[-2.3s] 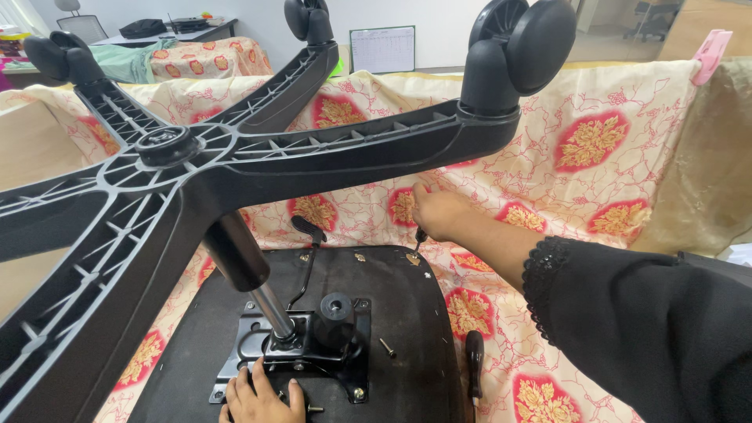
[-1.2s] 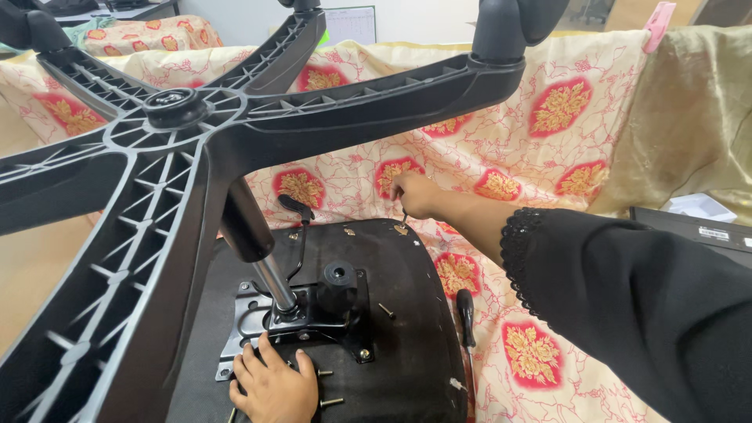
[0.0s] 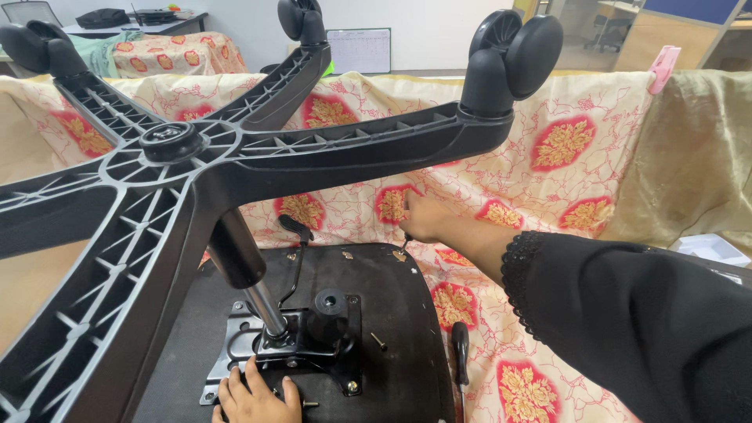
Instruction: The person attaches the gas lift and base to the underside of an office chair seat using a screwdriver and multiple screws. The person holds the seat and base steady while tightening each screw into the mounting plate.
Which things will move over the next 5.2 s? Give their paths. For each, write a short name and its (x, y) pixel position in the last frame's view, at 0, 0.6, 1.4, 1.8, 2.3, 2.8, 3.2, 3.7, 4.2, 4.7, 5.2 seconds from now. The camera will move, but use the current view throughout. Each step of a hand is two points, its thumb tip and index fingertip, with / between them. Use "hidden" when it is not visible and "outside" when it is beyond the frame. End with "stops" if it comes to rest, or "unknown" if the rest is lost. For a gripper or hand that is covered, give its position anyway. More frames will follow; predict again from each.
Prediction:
right hand: (407, 224)/(412, 207) (412, 221)/(404, 211) (405, 220)/(408, 211) (411, 202)/(423, 185) (408, 210)/(408, 208) (407, 210)/(404, 200) (405, 218)/(402, 219) (396, 207)/(412, 183) (396, 209)/(395, 203) (412, 204)/(412, 197) (392, 217)/(398, 199)

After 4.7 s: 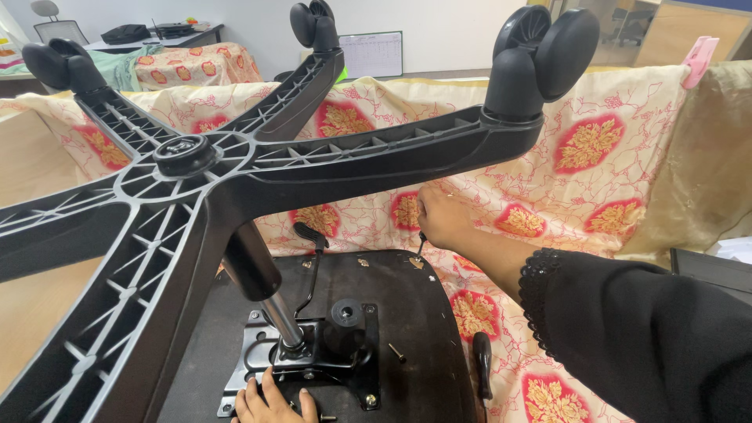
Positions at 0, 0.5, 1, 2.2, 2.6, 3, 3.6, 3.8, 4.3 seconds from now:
right hand: (424, 212)/(425, 205) (405, 225)/(410, 208) (414, 224)/(411, 216) (428, 229)/(418, 218) (425, 223)/(417, 222) (419, 221)/(416, 216) (411, 217)/(422, 220) (422, 208)/(435, 199) (428, 215)/(425, 206)

